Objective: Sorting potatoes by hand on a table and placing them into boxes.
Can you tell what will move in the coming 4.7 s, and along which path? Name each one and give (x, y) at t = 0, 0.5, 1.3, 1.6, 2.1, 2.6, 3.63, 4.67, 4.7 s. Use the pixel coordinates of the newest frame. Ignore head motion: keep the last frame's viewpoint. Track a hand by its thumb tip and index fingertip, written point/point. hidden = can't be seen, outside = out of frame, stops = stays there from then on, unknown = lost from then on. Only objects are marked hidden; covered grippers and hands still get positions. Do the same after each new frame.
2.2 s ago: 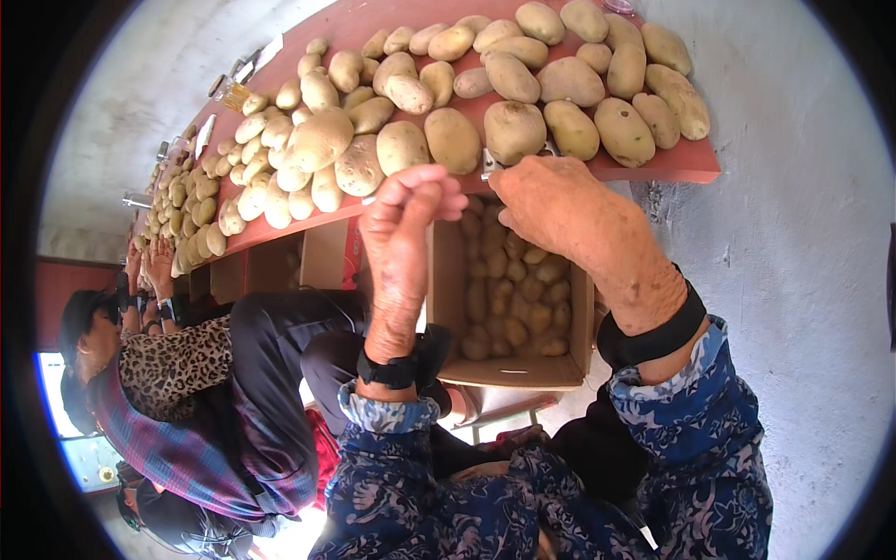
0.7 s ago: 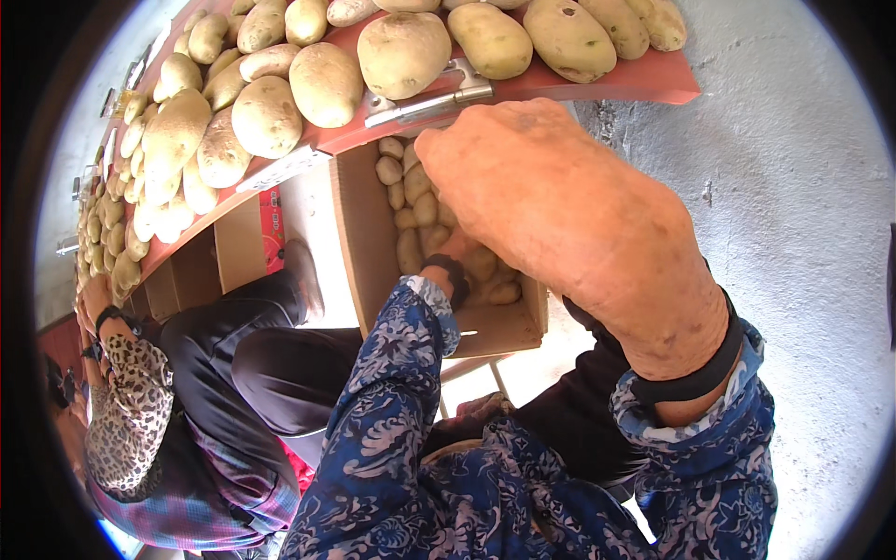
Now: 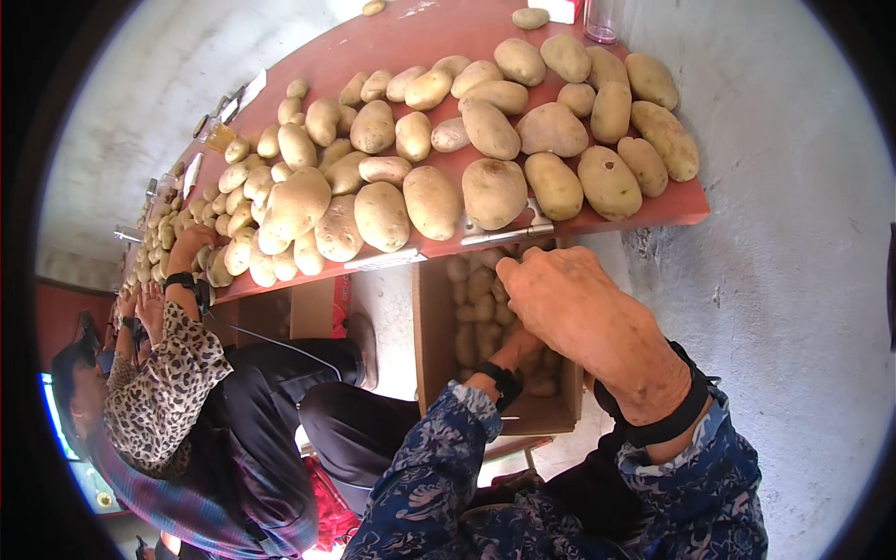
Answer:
smooth oval potato: hidden (511, 320) (433, 132) stops
dusty egg-shaped potato: hidden hidden hidden hidden hidden hidden (489, 369) (387, 160) (390, 157)
left hand: (556, 326)/(554, 313) (511, 352)/(515, 340) (459, 275)/(465, 256) (515, 345)/(516, 335) (461, 394)/(464, 387) (475, 404)/(476, 399) (494, 383)/(501, 365) (394, 209)/(395, 162) (396, 211)/(398, 161)
right hand: (524, 296)/(522, 286) (519, 287)/(525, 268) (516, 278)/(523, 264) (513, 280)/(518, 265) (470, 256)/(474, 252) (496, 269)/(494, 267) (501, 275)/(499, 272) (511, 274)/(508, 269) (511, 274)/(507, 267)

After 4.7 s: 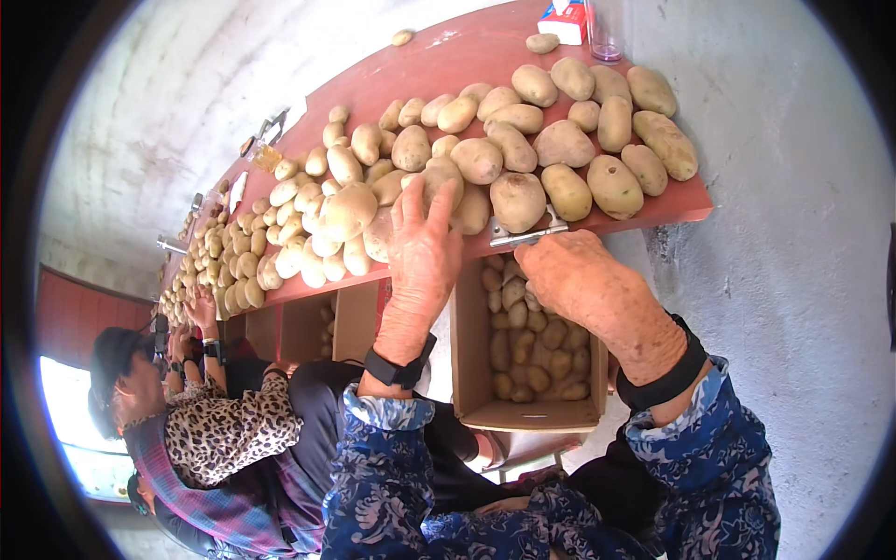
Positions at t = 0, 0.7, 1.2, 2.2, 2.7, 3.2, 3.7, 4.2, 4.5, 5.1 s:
dusty egg-shaped potato: (441, 185) (442, 205) stops
left hand: (447, 229)/(448, 188) (415, 240)/(410, 209) (399, 227)/(406, 217) (360, 203)/(371, 198) (355, 198)/(364, 192) (351, 203)/(359, 195) (350, 197)/(361, 192) (359, 209)/(363, 196) (361, 216)/(367, 203) (369, 215)/(374, 206)
right hand: (543, 279)/(540, 273) (546, 283)/(544, 280) (544, 303)/(546, 287) (562, 328)/(563, 320) (576, 339)/(577, 333) (581, 342)/(580, 337) (576, 349)/(577, 345) (566, 357)/(568, 354) (561, 353)/(563, 350) (560, 365)/(563, 363)

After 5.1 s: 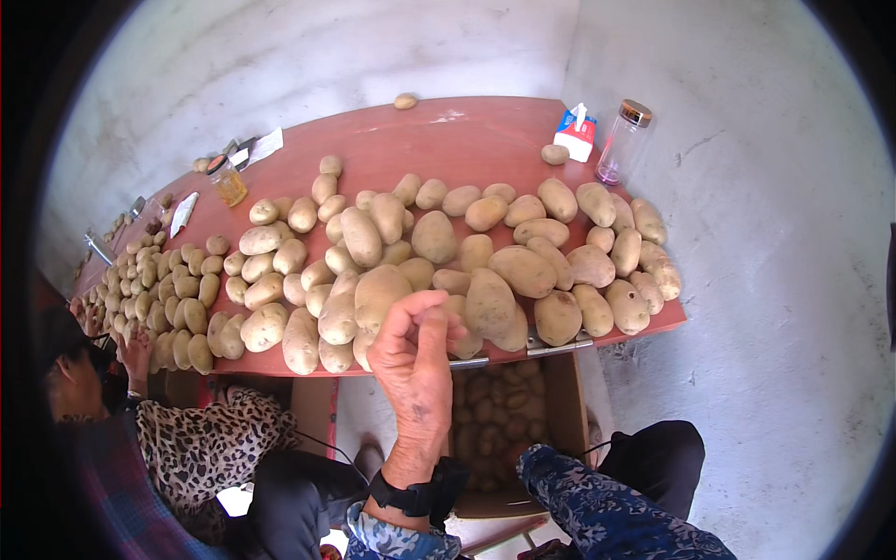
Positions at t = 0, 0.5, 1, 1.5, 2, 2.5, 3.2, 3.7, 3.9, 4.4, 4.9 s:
yellow-brown potato: hidden hidden (487, 435) (481, 260) (505, 226) (494, 228) stops
left hand: (435, 304)/(440, 295) (371, 295)/(376, 285) (369, 295)/(373, 283) (380, 298)/(385, 287) (387, 298)/(393, 287) (389, 286)/(397, 275) (389, 278)/(398, 273) (402, 283)/(415, 292) (403, 289)/(419, 296) (404, 298)/(421, 303) (409, 291)/(425, 297)
right hand: (511, 460)/(511, 458) (503, 457)/(499, 455) (497, 444)/(475, 426) (498, 266)/(490, 233) (513, 234)/(521, 204) (484, 287)/(480, 285) (512, 449)/(509, 439) (527, 458)/(533, 459) (539, 457)/(543, 457) (530, 461)/(528, 458) (507, 470)/(506, 467)

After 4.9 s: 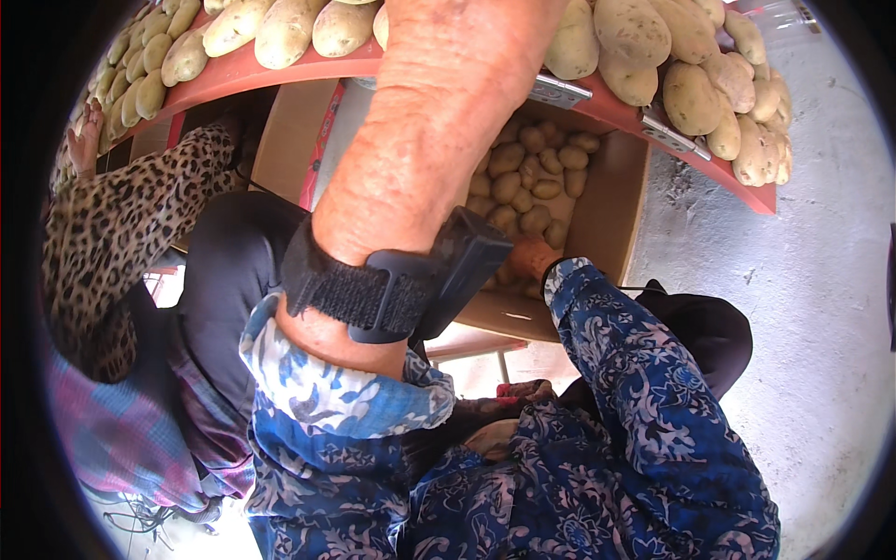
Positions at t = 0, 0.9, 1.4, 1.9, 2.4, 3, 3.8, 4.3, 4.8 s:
large tan potato: hidden hidden hidden (557, 253) (670, 177) (726, 51) (768, 28) stops
oblong golden potato: hidden hidden hidden (524, 243) (646, 83) outside outside outside (730, 9)
right hand: (513, 258)/(512, 253) (492, 273)/(493, 269) (501, 263)/(501, 262) (541, 236)/(523, 223) (670, 113)/(635, 69) (769, 41)/(741, 16) (743, 27)/outside (665, 23)/outside (713, 35)/(736, 13)

